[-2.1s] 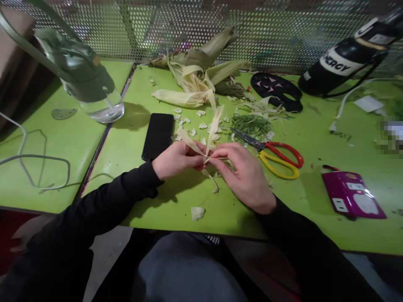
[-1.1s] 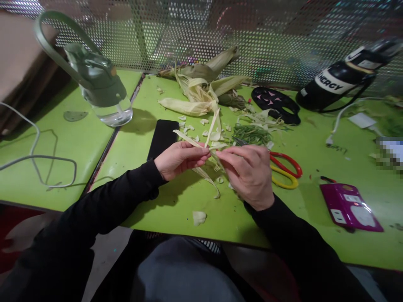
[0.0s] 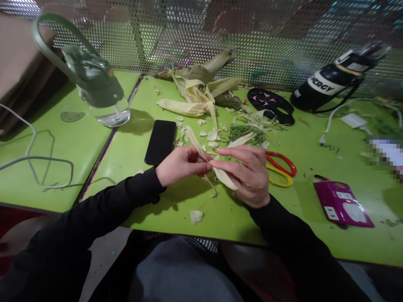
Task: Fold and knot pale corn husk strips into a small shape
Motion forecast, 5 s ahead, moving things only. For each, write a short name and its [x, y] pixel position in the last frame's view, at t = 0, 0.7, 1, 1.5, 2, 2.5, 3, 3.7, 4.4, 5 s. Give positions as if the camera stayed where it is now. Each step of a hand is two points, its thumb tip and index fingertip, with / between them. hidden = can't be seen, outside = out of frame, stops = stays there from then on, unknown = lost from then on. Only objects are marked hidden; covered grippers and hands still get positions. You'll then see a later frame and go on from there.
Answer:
left hand: [214, 169]/[212, 164] [215, 159]/[211, 160] [215, 157]/[210, 158] [212, 166]/[209, 169] [213, 172]/[210, 172] [214, 169]/[211, 170] [209, 167]/[212, 166] [212, 168]/[211, 162] [217, 168]/[211, 163] [214, 171]/[212, 163]

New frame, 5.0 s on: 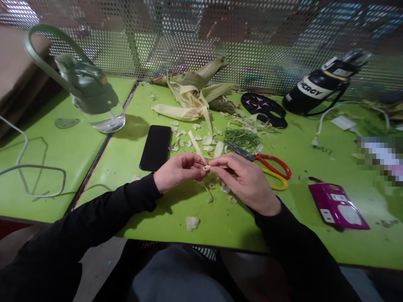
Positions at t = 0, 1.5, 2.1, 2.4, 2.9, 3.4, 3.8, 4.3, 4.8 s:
left hand: [208, 175]/[206, 167] [211, 171]/[208, 165] [211, 170]/[206, 166] [211, 169]/[205, 165] [211, 168]/[208, 162] [211, 173]/[212, 164] [213, 173]/[212, 162] stops
right hand: [212, 167]/[210, 167] [214, 165]/[211, 163] [211, 166]/[210, 167] [215, 165]/[212, 162] [221, 158]/[220, 161] [219, 170]/[221, 159] [217, 172]/[223, 157] [214, 171]/[219, 158] [216, 171]/[230, 148]

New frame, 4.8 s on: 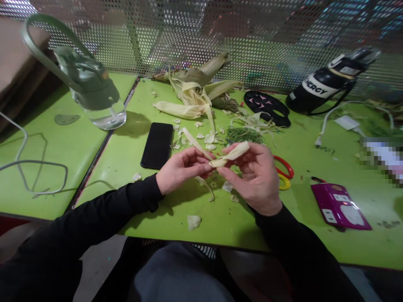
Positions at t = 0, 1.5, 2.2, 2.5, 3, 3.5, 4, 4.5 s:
knotted pale corn husk strips: [215, 161] [217, 166] [211, 163] [211, 163] stops
left hand: [216, 169]/[213, 159] [216, 172]/[216, 162] [216, 171]/[209, 166] [213, 170]/[208, 165] [212, 171]/[207, 164] [210, 171]/[209, 163] [207, 167]/[204, 164] [208, 173]/[205, 167]
right hand: [219, 170]/[235, 146] [223, 170]/[227, 166] [218, 164]/[211, 161] [218, 162]/[216, 158] [217, 166]/[211, 162] [222, 155]/[217, 158] [210, 167]/[210, 165] [209, 166]/[211, 167]

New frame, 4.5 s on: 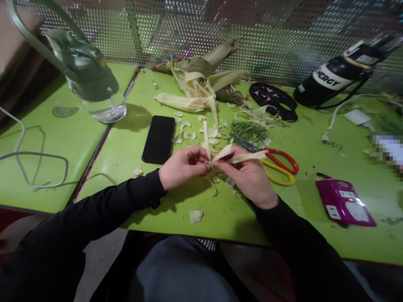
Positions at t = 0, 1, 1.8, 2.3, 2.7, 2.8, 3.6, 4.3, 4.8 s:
left hand: [212, 168]/[209, 162] [210, 161]/[207, 161] [208, 157]/[209, 154] [209, 159]/[209, 156] [214, 168]/[208, 165] [214, 167]/[207, 164] [218, 167]/[213, 169] [222, 173]/[216, 168] [216, 165]/[215, 171]
right hand: [213, 160]/[215, 161] [215, 156]/[216, 155] [210, 160]/[217, 157] [215, 163]/[209, 161] [213, 161]/[215, 160] [217, 159]/[216, 156] [222, 160]/[221, 157] [213, 158]/[213, 160] [215, 162]/[217, 157]

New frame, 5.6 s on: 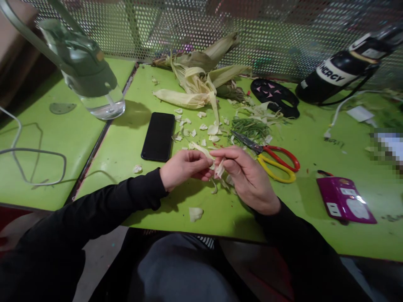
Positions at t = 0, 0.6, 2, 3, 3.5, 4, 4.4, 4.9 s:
left hand: [214, 160]/[215, 167] [213, 158]/[212, 164] [215, 164]/[215, 159] [217, 165]/[215, 161] [216, 162]/[214, 160] [217, 167]/[215, 160] [216, 166]/[214, 159] [215, 164]/[210, 159]
right hand: [222, 159]/[208, 153] [217, 163]/[204, 153] [218, 160]/[217, 163] [221, 159]/[218, 158] [221, 159]/[219, 157] [218, 156]/[221, 158] [216, 159]/[217, 162] [218, 157]/[217, 159]

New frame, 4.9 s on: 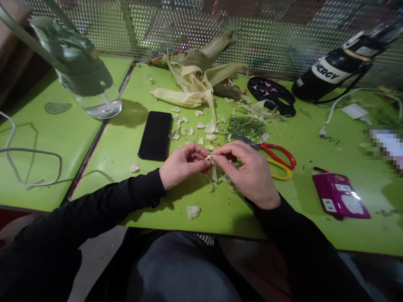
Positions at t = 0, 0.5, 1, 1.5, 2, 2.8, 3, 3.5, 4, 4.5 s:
knotted pale corn husk strips: [211, 159] [212, 155] [215, 148] [214, 146] [213, 144] [214, 148] [217, 147] [215, 152] [212, 155] [212, 159]
left hand: [211, 162]/[207, 157] [210, 159]/[206, 157] [210, 153]/[206, 148] [211, 159]/[206, 157] [211, 154]/[209, 146] [214, 163]/[212, 149] [215, 163]/[210, 152] [215, 168]/[215, 159] [218, 163]/[211, 166] [211, 161]/[214, 169]
right hand: [215, 155]/[214, 157] [216, 156]/[211, 156] [207, 157]/[211, 160] [214, 150]/[214, 149] [211, 156]/[213, 164] [219, 147]/[218, 154] [219, 151]/[220, 154] [222, 144]/[222, 150] [217, 150]/[216, 153] [225, 145]/[222, 157]

